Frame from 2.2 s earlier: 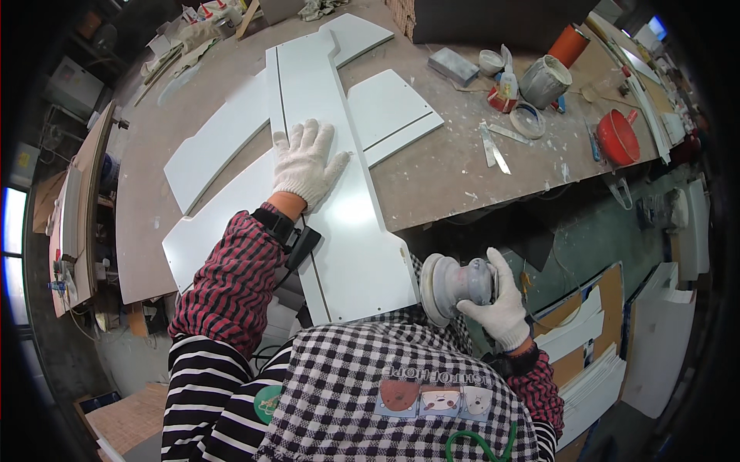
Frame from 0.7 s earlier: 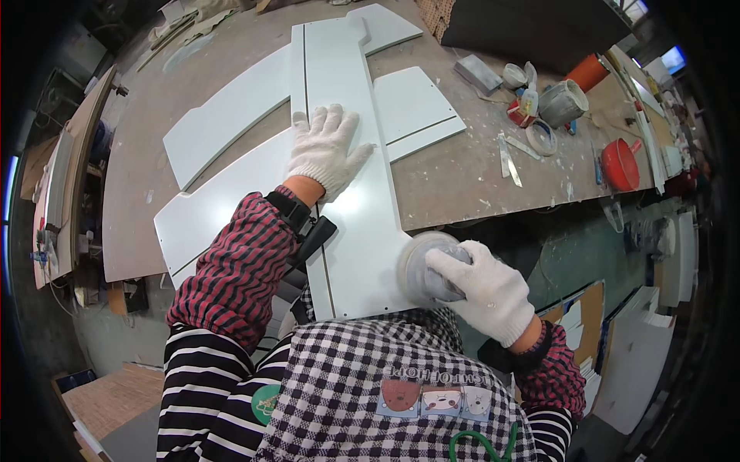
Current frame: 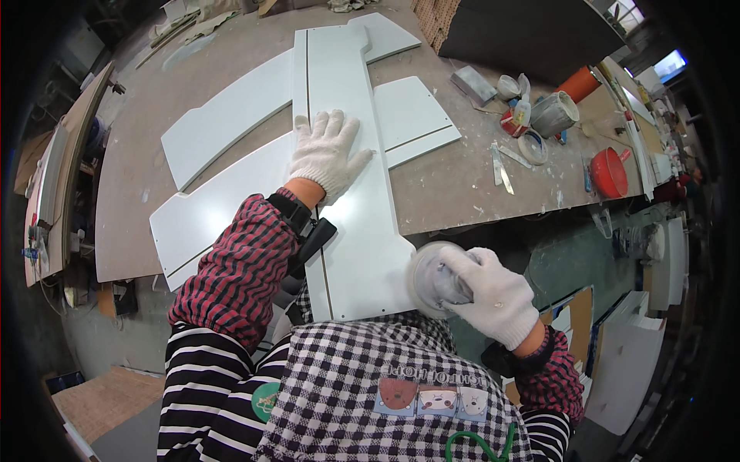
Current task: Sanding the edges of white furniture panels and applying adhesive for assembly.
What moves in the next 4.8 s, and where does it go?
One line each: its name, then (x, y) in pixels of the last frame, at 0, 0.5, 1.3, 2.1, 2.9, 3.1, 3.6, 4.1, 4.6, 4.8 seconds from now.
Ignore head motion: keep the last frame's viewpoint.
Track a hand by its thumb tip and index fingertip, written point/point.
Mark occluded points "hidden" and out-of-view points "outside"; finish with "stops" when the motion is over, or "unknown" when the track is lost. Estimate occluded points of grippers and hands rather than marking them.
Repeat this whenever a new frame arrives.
grey pneumatic orbital sander: (442, 280) (474, 274) (423, 287) (431, 269) (441, 269) (461, 257) (429, 278) (433, 268) (446, 259) (458, 265)
right hand: (454, 302)/(446, 255) (478, 298)/(506, 239) (443, 306)/(423, 268) (442, 294)/(425, 254) (451, 293)/(446, 243) (469, 284)/(477, 234) (443, 302)/(430, 260) (444, 295)/(432, 252) (454, 284)/(452, 236) (462, 287)/(473, 236)

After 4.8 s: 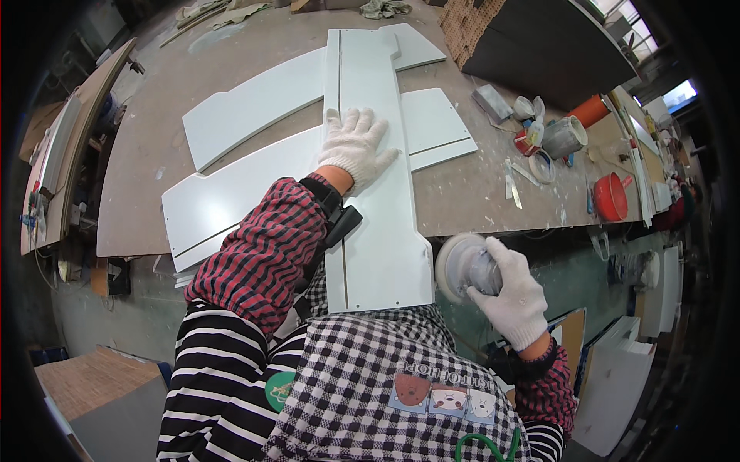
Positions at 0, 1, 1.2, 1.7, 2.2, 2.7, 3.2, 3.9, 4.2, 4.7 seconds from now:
grey pneumatic orbital sander: (469, 268) (447, 265) (448, 282) (446, 279) (489, 229) (434, 233) (432, 222) (435, 237) (473, 271) (446, 278)
right hand: (472, 290)/(486, 241) (454, 293)/(453, 247) (457, 303)/(455, 260) (453, 304)/(453, 259) (489, 254)/(522, 199) (439, 257)/(438, 211) (439, 243)/(441, 195) (441, 254)/(442, 209) (473, 293)/(488, 245) (450, 298)/(470, 246)

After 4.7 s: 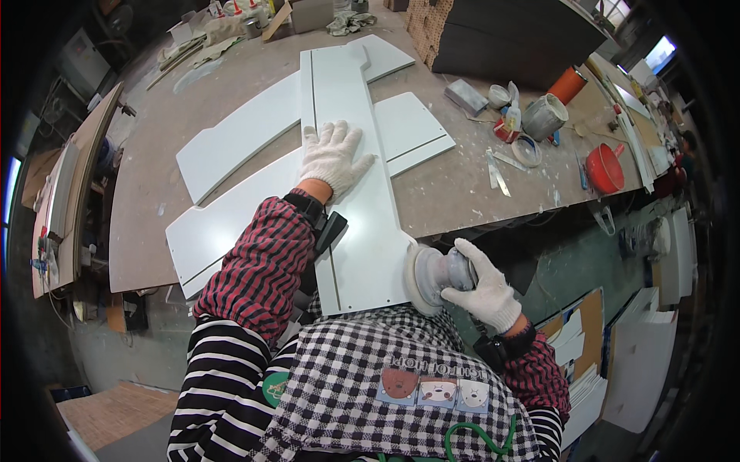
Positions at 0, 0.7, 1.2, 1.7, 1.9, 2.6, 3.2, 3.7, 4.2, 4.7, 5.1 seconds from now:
grey pneumatic orbital sander: (439, 275) (456, 277) (416, 238) (420, 249) (432, 274) (431, 270) (489, 258) (559, 201) (568, 178) stops
right hand: (447, 294)/(459, 240) (460, 296)/(471, 243) (429, 257)/(416, 219) (432, 269)/(418, 228) (448, 293)/(431, 254) (444, 290)/(433, 244) (493, 280)/(522, 220) (557, 200)/(587, 190) (565, 170)/(588, 175) (476, 219)/(474, 213) (407, 244)/(409, 262)

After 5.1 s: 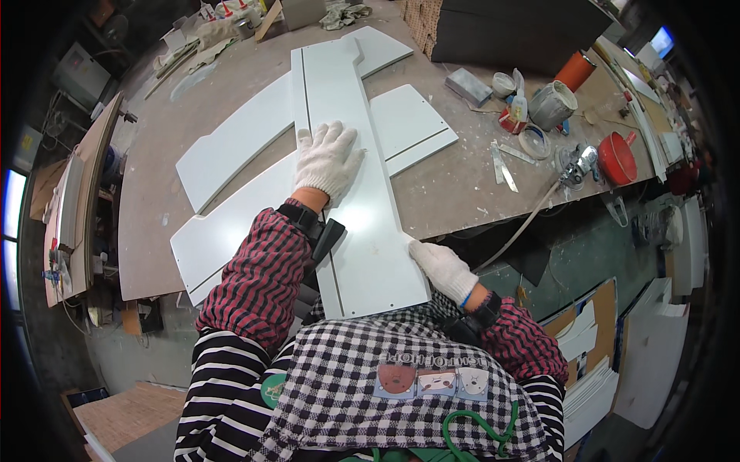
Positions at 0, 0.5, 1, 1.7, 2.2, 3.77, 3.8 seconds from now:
small metal scraper blade: (497, 164) (497, 164) (492, 150) (421, 246) (419, 248) stops
right hand: (410, 244)/(413, 260) (494, 193)/(496, 185) (490, 159)/(495, 156) (441, 259)/(429, 237) (440, 261)/(426, 246) stops

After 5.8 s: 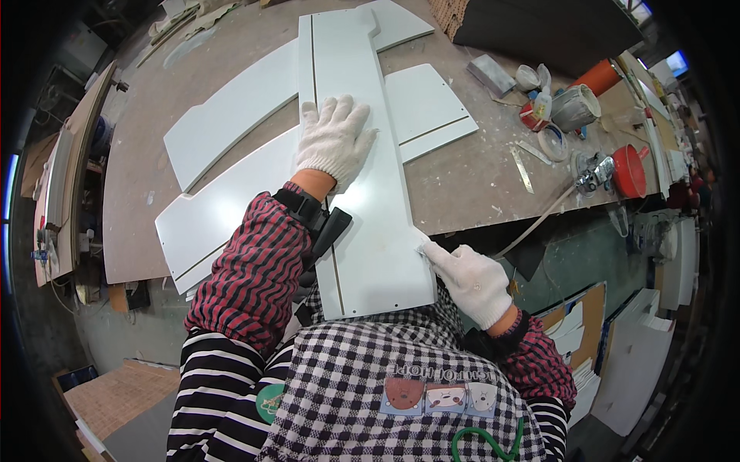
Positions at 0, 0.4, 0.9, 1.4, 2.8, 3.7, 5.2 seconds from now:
small metal scraper blade: (424, 248) (423, 243) (433, 274) (427, 248) (435, 279) (425, 244) (434, 246)
right hand: (442, 268)/(429, 247) (448, 265)/(432, 247) (459, 292)/(438, 274) (442, 273)/(432, 249) (455, 292)/(442, 270) (444, 266)/(436, 242) (451, 263)/(439, 242)

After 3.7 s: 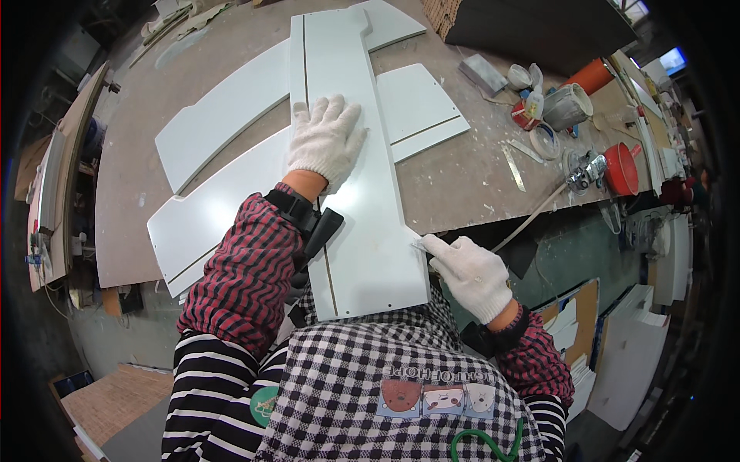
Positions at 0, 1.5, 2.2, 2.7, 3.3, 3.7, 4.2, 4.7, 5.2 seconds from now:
small metal scraper blade: (419, 244) (427, 246) (422, 244) (427, 264) (517, 204) (589, 126) (571, 101) (578, 106) (568, 102)
left hand: (361, 131)/(353, 109) (364, 132)/(356, 109) (362, 131)/(355, 107) (362, 133)/(355, 110) (359, 139)/(353, 115) (352, 140)/(347, 116) (347, 139)/(342, 116) unknown
right hand: (437, 265)/(429, 242) (445, 262)/(432, 241) (440, 260)/(431, 242) (451, 285)/(430, 264) (524, 210)/(521, 215) (592, 135)/(586, 132) (574, 108)/(571, 104) (584, 114)/(577, 109) (578, 114)/(575, 109)

